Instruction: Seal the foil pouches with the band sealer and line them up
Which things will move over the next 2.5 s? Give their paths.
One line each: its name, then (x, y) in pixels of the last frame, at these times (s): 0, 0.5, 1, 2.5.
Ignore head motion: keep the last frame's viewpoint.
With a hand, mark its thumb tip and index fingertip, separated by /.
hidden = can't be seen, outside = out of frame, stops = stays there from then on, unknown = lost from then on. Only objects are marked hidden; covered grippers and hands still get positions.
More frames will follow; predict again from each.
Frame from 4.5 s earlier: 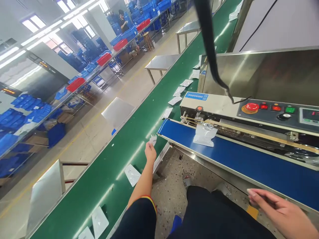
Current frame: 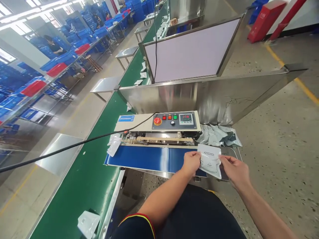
silver foil pouch: (210, 161) (180, 153) (156, 151) hidden
silver foil pouch: hidden (227, 140) (217, 132) (183, 155)
left hand: (203, 150)/(203, 158) (169, 148)/(168, 148) (207, 148)/(209, 149) (150, 154)/(150, 153)
right hand: (218, 156)/(218, 158) (226, 139)/(225, 139) (223, 134)/(221, 133) unknown

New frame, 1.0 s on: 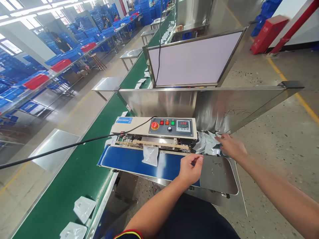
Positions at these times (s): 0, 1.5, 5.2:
silver foil pouch: (214, 141) (178, 162) hidden
left hand: (202, 157)/(204, 158) (145, 158)/(146, 157) (164, 152)/(167, 154)

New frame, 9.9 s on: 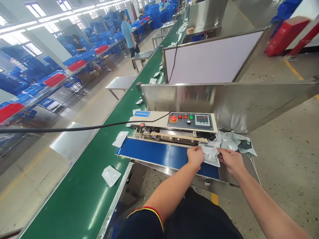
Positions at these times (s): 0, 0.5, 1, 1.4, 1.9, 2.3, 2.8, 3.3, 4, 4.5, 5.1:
silver foil pouch: (210, 155) (138, 147) (138, 147) (138, 147) (138, 147) hidden hidden hidden hidden hidden hidden
silver foil pouch: (111, 176) (111, 176) (108, 159) (177, 163) (231, 155) (206, 149) (177, 145) (177, 145) (177, 145) hidden hidden
silver foil pouch: hidden hidden hidden hidden hidden hidden (222, 123) (245, 153) (211, 153) (182, 147) (182, 147)
silver foil pouch: hidden hidden hidden hidden hidden hidden hidden hidden hidden (234, 138) (235, 159)
left hand: (203, 144)/(204, 151) (127, 160)/(127, 160) (113, 161)/(115, 159) (178, 160)/(180, 161) (216, 148)/(214, 155) (194, 143)/(193, 148) (198, 151)/(200, 154) (227, 152)/(229, 159) (200, 147)/(201, 156) (186, 150)/(187, 149) (229, 154)/(228, 159)

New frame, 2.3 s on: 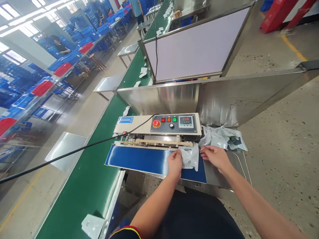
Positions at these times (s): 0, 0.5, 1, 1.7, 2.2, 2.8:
silver foil pouch: (189, 157) (161, 154) (161, 154) (161, 154) hidden hidden
silver foil pouch: hidden (207, 125) (225, 163) (196, 159) (167, 154) (167, 154)
silver foil pouch: hidden hidden hidden hidden (223, 136) (220, 164)
left hand: (180, 148)/(181, 152) (182, 160)/(185, 160) (212, 157)/(216, 162) (187, 151)/(189, 160) (170, 158)/(173, 156) (213, 160)/(214, 162)
right hand: (203, 146)/(202, 148) (213, 123)/(213, 126) (238, 158)/(232, 166) (200, 154)/(199, 160) (229, 133)/(226, 135) (233, 167)/(228, 164)

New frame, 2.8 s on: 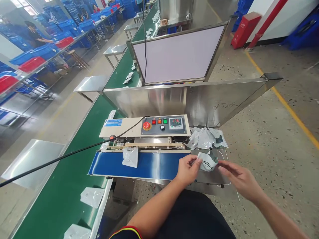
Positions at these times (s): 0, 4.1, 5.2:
silver foil pouch: hidden (84, 166) (183, 154)
left hand: (202, 158)/(202, 160) (77, 177)/(79, 174) (178, 148)/(177, 152)
right hand: (219, 164)/(215, 161) (182, 185)/(186, 184) (186, 151)/(189, 153)

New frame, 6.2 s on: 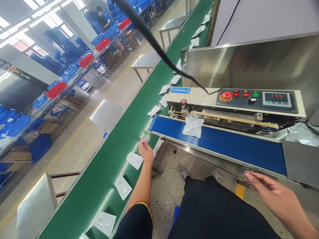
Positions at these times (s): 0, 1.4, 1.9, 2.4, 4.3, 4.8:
silver foil pouch: (146, 137) (247, 139) (215, 133) (215, 133) hidden hidden
silver foil pouch: hidden (147, 143) (147, 138) (147, 131) (189, 115) (189, 115)
silver foil pouch: hidden hidden hidden hidden (146, 134) (241, 144)
left hand: (145, 139)/(145, 138) (234, 129)/(234, 132) unknown
right hand: (245, 172)/(244, 174) (268, 138)/(264, 141) unknown

